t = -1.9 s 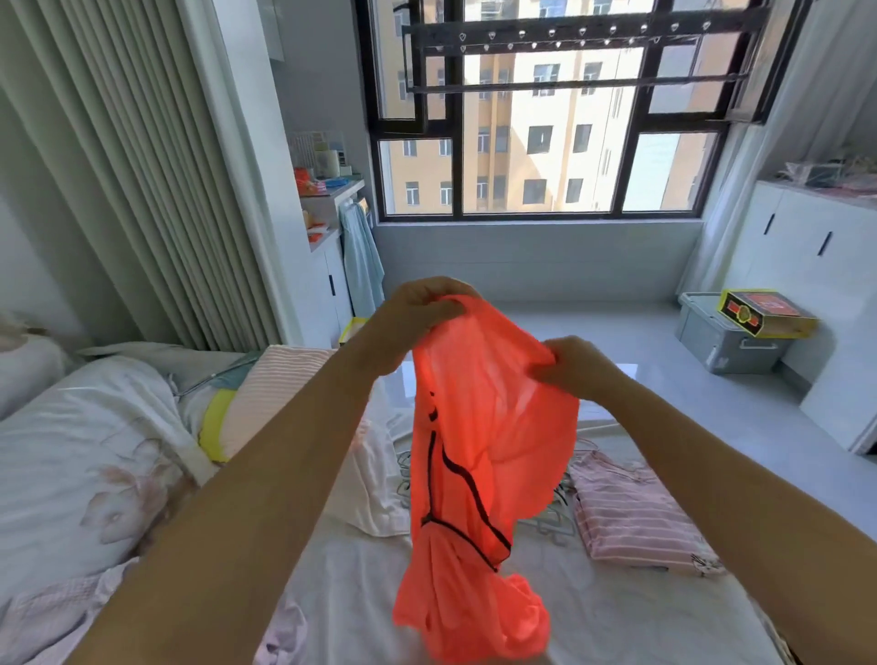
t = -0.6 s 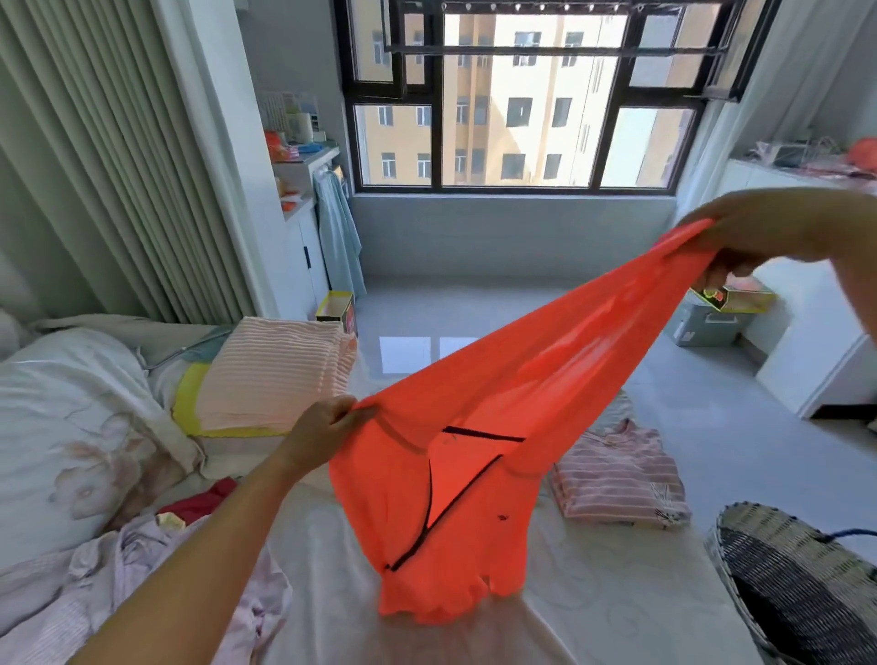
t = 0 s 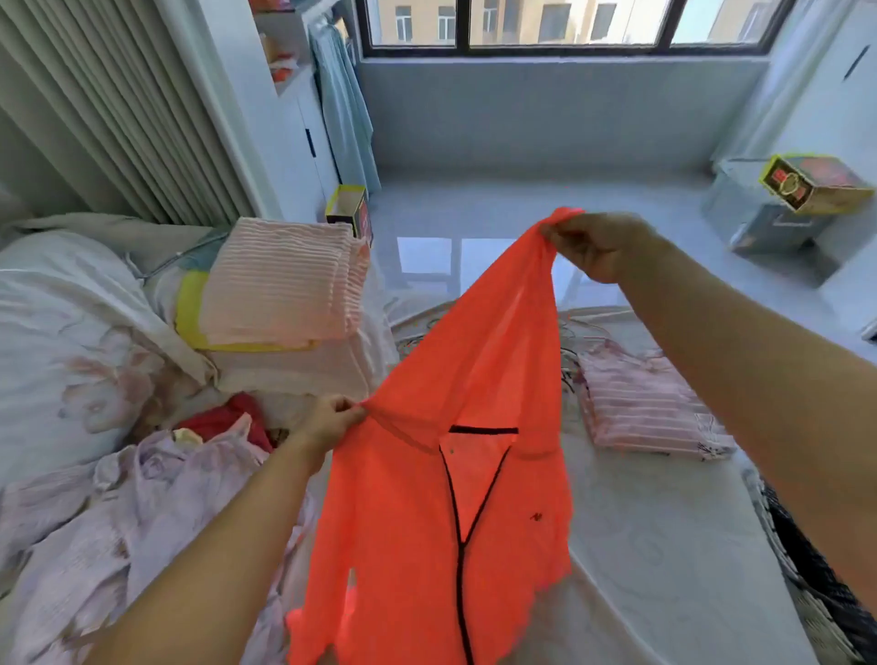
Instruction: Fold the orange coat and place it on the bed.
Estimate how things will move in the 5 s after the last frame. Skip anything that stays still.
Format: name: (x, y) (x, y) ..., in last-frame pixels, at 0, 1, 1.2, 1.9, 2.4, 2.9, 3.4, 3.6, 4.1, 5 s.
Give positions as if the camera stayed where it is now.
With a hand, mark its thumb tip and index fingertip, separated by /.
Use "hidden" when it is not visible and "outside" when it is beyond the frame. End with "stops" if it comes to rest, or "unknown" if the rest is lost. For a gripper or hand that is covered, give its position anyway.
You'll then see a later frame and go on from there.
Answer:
orange hooded zip coat: (452, 500) (424, 519) (423, 510) (441, 516) (429, 481) (459, 451) (513, 428) (520, 438) (513, 446) (510, 487)
left hand: (363, 414)/(364, 419) (444, 547)/(437, 542) (441, 537)/(440, 546) (394, 447)/(375, 432) (341, 398)/(350, 399) (334, 344)/(336, 331) (271, 269)/(269, 258) (267, 257)/(269, 246) (321, 282)/(315, 281) (371, 599)/(367, 589)
right hand: (558, 231)/(556, 226) (434, 533)/(440, 534) (437, 515)/(434, 513) (484, 464)/(484, 465) (504, 437)/(521, 436) (603, 370)/(620, 368) (718, 292)/(744, 290) (765, 321)/(780, 324) (726, 272)/(733, 276) (674, 557)/(707, 570)

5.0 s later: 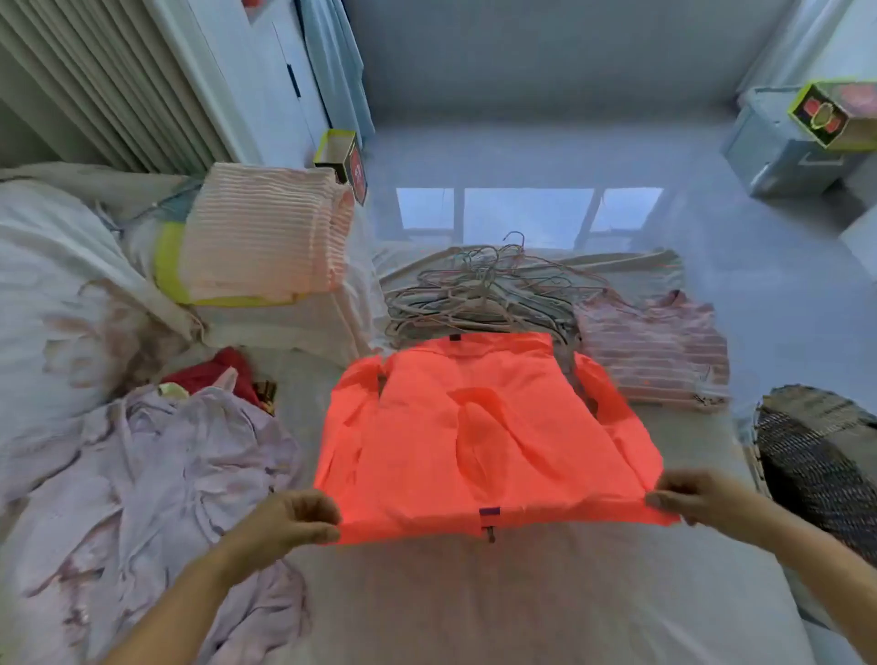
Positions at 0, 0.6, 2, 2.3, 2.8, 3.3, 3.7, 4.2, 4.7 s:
orange hooded zip coat: (482, 439) (481, 492) (477, 475) stops
left hand: (337, 547)/(332, 538) (410, 609)/(406, 608) (409, 517)/(412, 507) (424, 564)/(415, 555) (431, 486)/(427, 478) (421, 573)/(418, 568) (419, 559)/(412, 558) (403, 559)/(402, 556) (409, 559)/(412, 558)
right hand: (651, 508)/(682, 521) (572, 594)/(578, 586) (557, 517)/(551, 504) (562, 568)/(557, 559) (528, 494)/(536, 489) (476, 534)/(474, 506) (448, 559)/(437, 539) (441, 554)/(432, 537) (420, 562)/(422, 540)

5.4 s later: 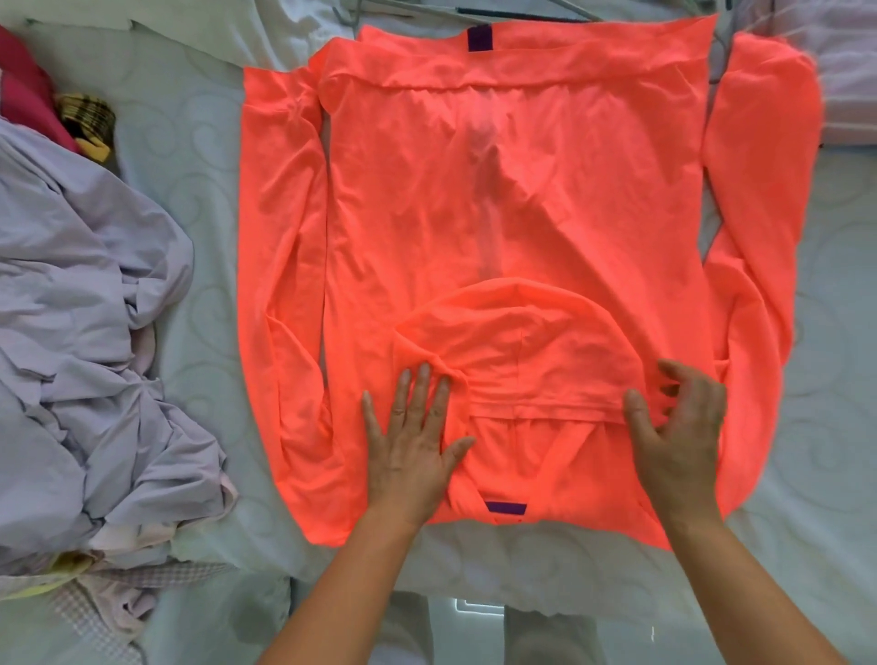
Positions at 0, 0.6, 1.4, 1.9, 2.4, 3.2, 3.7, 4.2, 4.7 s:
orange hooded zip coat: (521, 281) (514, 282) (516, 278) (426, 286) (432, 264) (596, 271) (553, 278) (586, 267) (592, 274)
left hand: (466, 427)/(436, 375) (579, 453)/(553, 401) (311, 379)/(271, 387) (324, 450)/(329, 427) (316, 477)/(346, 438) (579, 511)/(548, 470) (519, 575)/(503, 519) (502, 494)/(490, 448) (495, 522)/(496, 469)
right hand: (622, 390)/(646, 365) (596, 362)/(610, 377) (502, 330)/(510, 310) (315, 89)/(362, 46) (322, 34)/(310, 35) (397, 225)/(396, 200) (429, 56)/(424, 59) (549, 35)/(535, 14) (533, 78)/(518, 55)

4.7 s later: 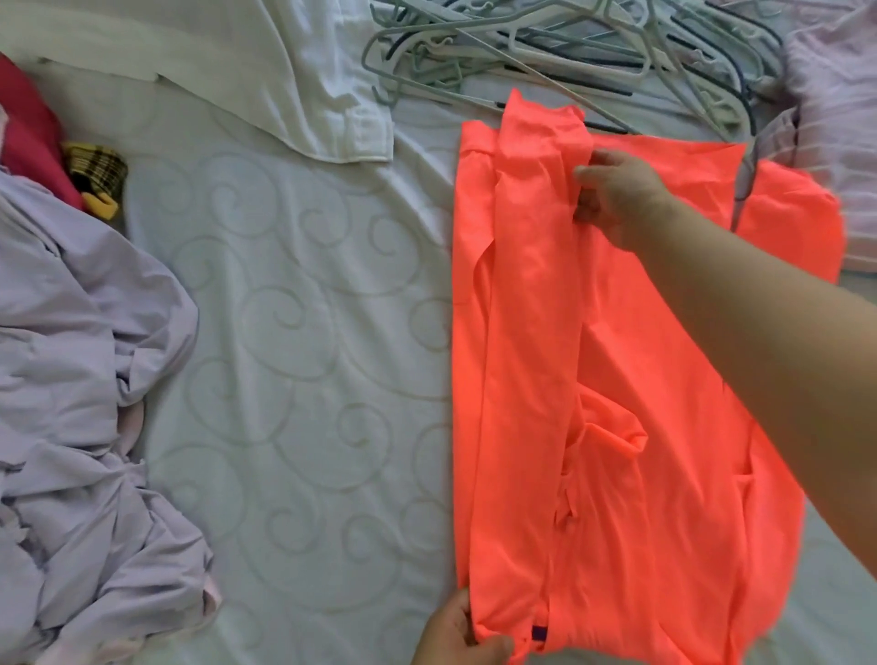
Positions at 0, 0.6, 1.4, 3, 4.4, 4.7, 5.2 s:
orange hooded zip coat: (623, 384) (632, 394) (650, 400) (587, 390) (552, 383) (549, 375) (545, 388)
left hand: (518, 660)/(514, 586) (558, 401)/(539, 390) (719, 220)/(701, 175) (538, 172)/(547, 155) (555, 462)/(549, 441) (532, 468)/(541, 453) (521, 491)/(496, 458)
right hand: (569, 179)/(558, 158) (740, 434)/(691, 413) (863, 588)/(768, 541) (619, 634)/(637, 591) (680, 134)/(706, 126) (619, 506)/(646, 523) (646, 564)/(642, 567)

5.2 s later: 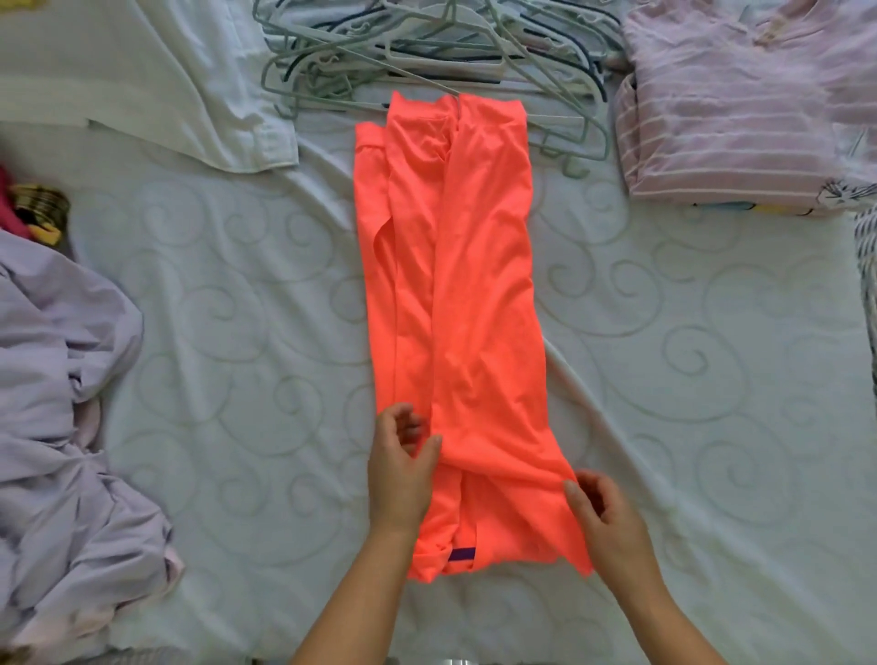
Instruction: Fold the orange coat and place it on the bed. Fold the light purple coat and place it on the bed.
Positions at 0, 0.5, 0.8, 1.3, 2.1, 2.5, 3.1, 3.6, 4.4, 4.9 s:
orange hooded zip coat: (459, 343) (460, 418) (459, 347) (456, 285) (465, 294) (457, 286) (475, 317) (685, 184) (754, 89) hidden
left hand: (439, 430)/(414, 406) (439, 585)/(426, 557) (360, 394)/(404, 381) (386, 329)/(378, 337) (398, 219)/(389, 221) (373, 253)/(355, 271) (428, 300)/(440, 301) (663, 87)/(669, 86) (649, 192)/(646, 202) (273, 425)/(298, 434)
right hand: (562, 482)/(559, 486) (512, 573)/(532, 571) (530, 352)/(529, 366) (501, 345)/(530, 336) (518, 202)/(527, 217) (528, 222)/(546, 231) (540, 305)/(524, 306) (845, 119)/(835, 100) (807, 180)/(827, 155) (612, 305)/(545, 325)

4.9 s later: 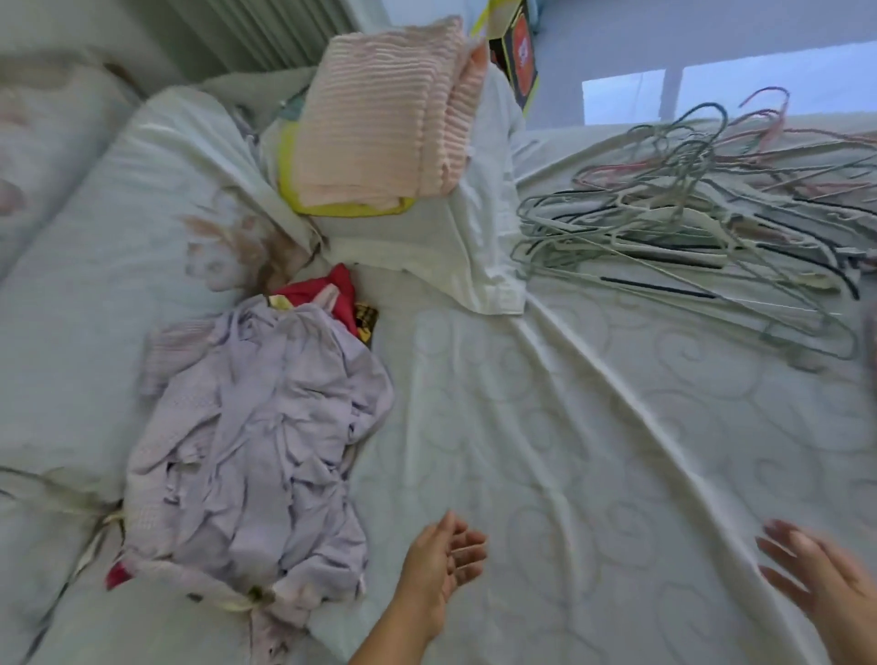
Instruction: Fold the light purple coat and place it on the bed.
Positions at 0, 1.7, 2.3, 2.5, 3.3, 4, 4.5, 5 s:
light purple coat: (267, 446) (267, 446) (532, 493) (524, 466) (544, 463) (550, 460) (541, 485) (529, 484)
left hand: (453, 514)/(467, 529) (454, 538)/(442, 538) (395, 359)/(394, 355) (417, 404)/(394, 393) (491, 558)/(495, 562) (523, 511)/(525, 518) (456, 513)/(453, 520) (441, 549)/(438, 555)
right hand: (800, 538)/(723, 522) outside (679, 410)/(695, 407) (639, 439)/(681, 417) (588, 569)/(580, 558) (518, 550)/(513, 517) outside (450, 560)/(456, 570)

